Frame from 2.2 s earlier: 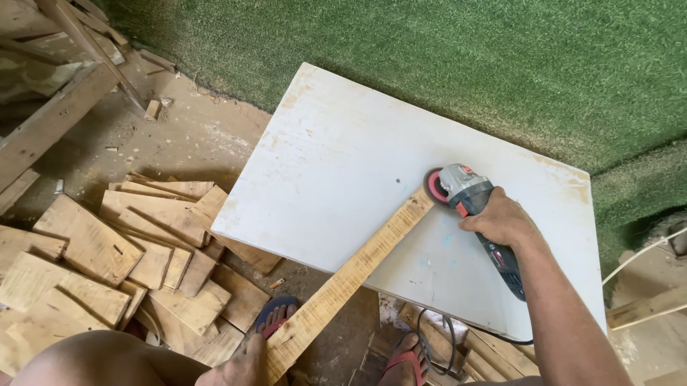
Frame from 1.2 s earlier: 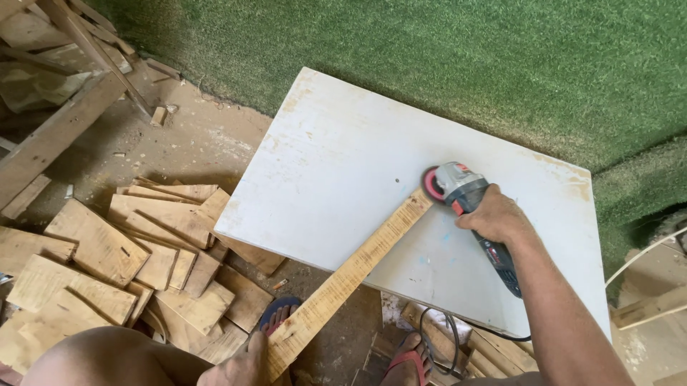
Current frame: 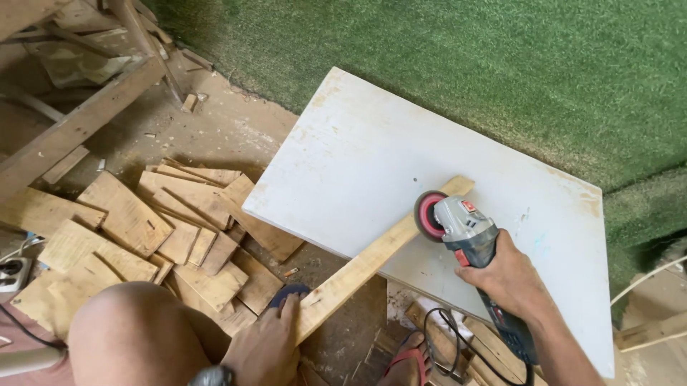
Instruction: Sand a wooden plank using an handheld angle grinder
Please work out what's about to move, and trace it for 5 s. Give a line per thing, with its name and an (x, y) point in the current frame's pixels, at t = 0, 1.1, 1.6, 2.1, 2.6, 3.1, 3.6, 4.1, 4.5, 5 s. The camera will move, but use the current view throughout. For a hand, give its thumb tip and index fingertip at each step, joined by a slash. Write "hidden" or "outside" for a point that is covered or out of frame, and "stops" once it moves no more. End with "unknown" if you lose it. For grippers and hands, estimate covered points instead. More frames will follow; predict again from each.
long narrow wooden plank: (338, 289) (338, 287) (340, 283) (344, 279) (339, 282) (339, 279) (333, 284) (326, 294) (323, 292) (325, 284)
corded angle grinder: (478, 247) (429, 282) (452, 288) (447, 263) (424, 283) (439, 263) (454, 231) (421, 272) (450, 229) (428, 250)
left hand: (294, 333)/(295, 297) (316, 328)/(320, 323) (328, 316)/(319, 311) (332, 313)/(323, 311) (330, 313)/(318, 309) (328, 313)/(322, 310) (308, 330)/(306, 316) outside/(274, 369) (282, 372)/(294, 342) (319, 318)/(310, 280)
right hand: (458, 269)/(488, 248) (425, 316)/(438, 273) (430, 310)/(458, 276) (427, 286)/(459, 255) (405, 303)/(433, 277) (416, 284)/(446, 255) (435, 259)/(466, 230) (402, 295)/(429, 261) (432, 254)/(461, 225) (411, 276)/(440, 240)

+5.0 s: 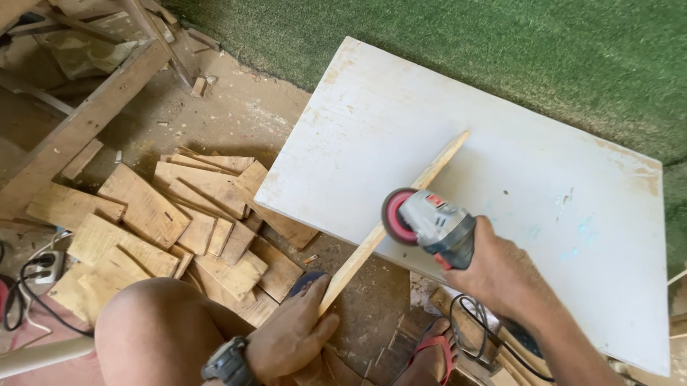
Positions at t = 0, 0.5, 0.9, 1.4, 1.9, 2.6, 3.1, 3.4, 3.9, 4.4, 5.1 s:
long narrow wooden plank: (343, 279) (353, 282) (350, 294) (344, 296) (343, 296) (343, 291) stops
corded angle grinder: (455, 242) (474, 248) (459, 257) (494, 212) (465, 258) (473, 238) (491, 218) (497, 196) (473, 227) (504, 193) (510, 188)
left hand: (337, 316)/(328, 274) (352, 298)/(345, 295) (349, 317)/(344, 292) (341, 317)/(337, 304) (341, 316)/(340, 298) (338, 312)/(339, 299) (326, 323)/(329, 297) (321, 331)/(331, 290) stops
right hand: (437, 272)/(469, 230) (455, 273)/(488, 250) (432, 286)/(469, 247) (476, 241)/(514, 216) (443, 285)/(479, 241) (455, 270)/(488, 226) (470, 247)/(505, 215) (478, 223)/(514, 201) (456, 258)/(486, 225) (485, 221)/(520, 199) (491, 216)/(525, 195)

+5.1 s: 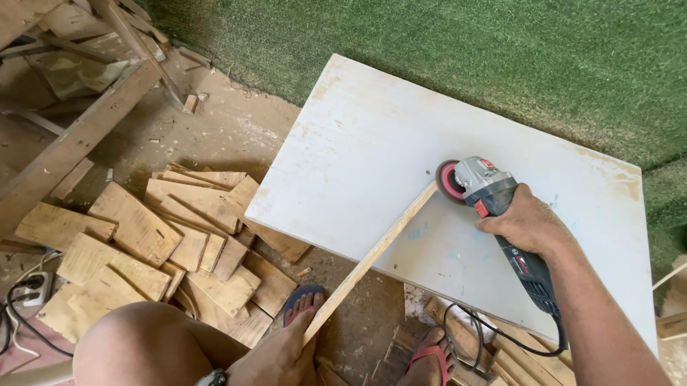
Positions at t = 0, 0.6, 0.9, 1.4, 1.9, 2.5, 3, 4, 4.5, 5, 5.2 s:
long narrow wooden plank: (332, 305) (335, 306) (332, 311) (330, 316) (329, 316) (327, 315) (331, 312) (418, 248) (407, 260) (395, 274) (406, 272)
corded angle grinder: (495, 197) (507, 205) (487, 222) (443, 276) (470, 243) (444, 284) (425, 302) (685, 347) outside (669, 379) (625, 357)
left hand: (316, 343)/(321, 304) (317, 341)/(322, 307) (321, 338)/(321, 322) (322, 337)/(318, 330) (324, 336)/(319, 333) (319, 345)/(309, 336) (322, 344)/(316, 304) (414, 271)/(395, 239) unknown
right hand: (478, 225)/(510, 204) (489, 233)/(520, 211) (471, 252)/(501, 224) (428, 301)/(453, 266) (454, 274)/(484, 241) (424, 315)/(453, 272) (412, 329)/(438, 286) (651, 329)/(627, 332) outside (635, 375)/(633, 348) (586, 353)/(580, 344)

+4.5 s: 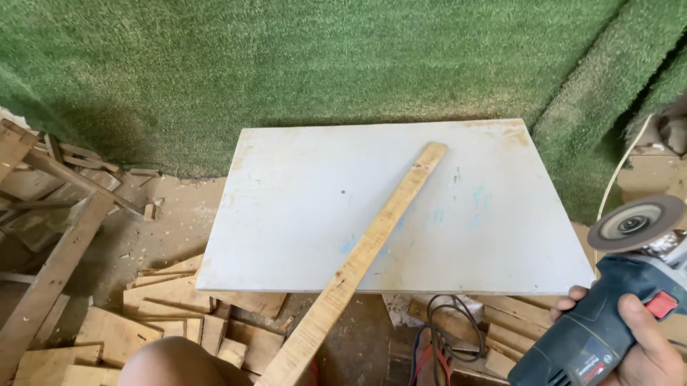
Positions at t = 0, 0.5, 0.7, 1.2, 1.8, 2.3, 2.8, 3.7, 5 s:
long narrow wooden plank: (345, 277) (337, 293) (339, 288) (339, 289) (369, 265) (343, 284) (341, 283) (350, 268) (355, 261)
corded angle grinder: (639, 295) (556, 291) (522, 287) (506, 290) (403, 325) (445, 287) (440, 318) (397, 327) (393, 318)
right hand: (627, 294)/(596, 283) (529, 299)/(527, 276) (492, 297)/(491, 291) (475, 307)/(480, 290) (388, 354)/(415, 315) (423, 317)/(456, 284) (418, 348)/(452, 303) (380, 354)/(407, 311) (376, 351)/(403, 296)

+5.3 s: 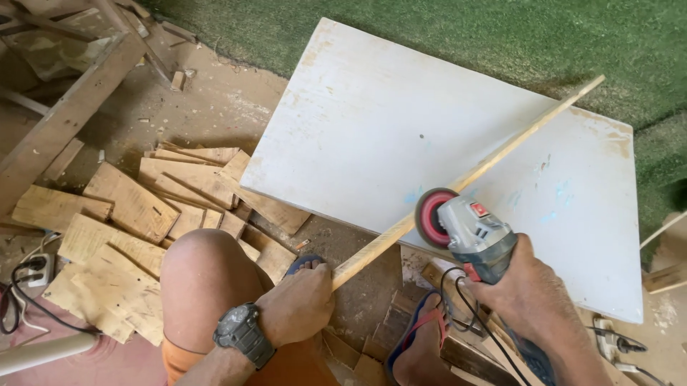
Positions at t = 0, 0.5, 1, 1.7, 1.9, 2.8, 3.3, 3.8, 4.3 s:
long narrow wooden plank: (403, 227) (404, 227) (393, 234) (400, 214) (398, 217) stops
corded angle grinder: (489, 257) (506, 236) (475, 257) (516, 193) (509, 197) (535, 170) (494, 219) (483, 221) (535, 177)
left hand: (319, 293)/(319, 299) (323, 289)/(318, 294) (322, 290)/(329, 279) (309, 299)/(305, 296) (307, 300)/(303, 299) (294, 304)/(293, 294) (296, 316)/(295, 297) (299, 315)/(294, 300) (302, 313)/(294, 284)
right hand: (464, 279)/(504, 249) (482, 262)/(520, 229) (453, 282)/(488, 242) (495, 220)/(533, 195) (487, 227)/(522, 197) (511, 196)/(549, 179) (477, 249)/(506, 210) (466, 248)/(492, 208) (509, 202)/(534, 174)

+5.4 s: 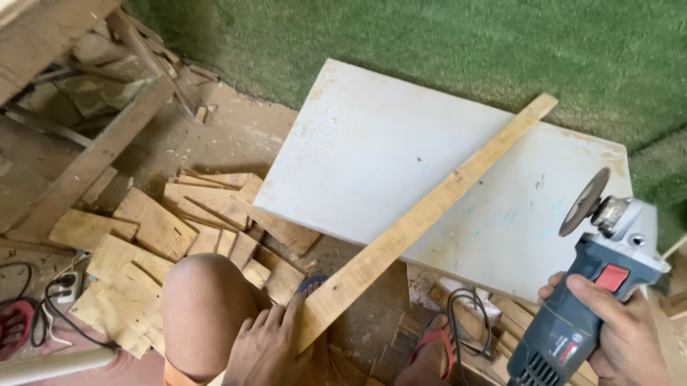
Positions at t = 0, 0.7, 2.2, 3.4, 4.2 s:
long narrow wooden plank: (392, 242) (397, 226) (37, 174) (333, 265) (363, 266)
corded angle grinder: (603, 279) (601, 261) hidden (566, 265) (488, 271)
left hand: (314, 346)/(297, 293) (357, 279)/(340, 257) outside (396, 279)/(400, 276) (317, 311)/(302, 311)
right hand: (570, 274)/(569, 269) (566, 259)/(566, 259) unknown

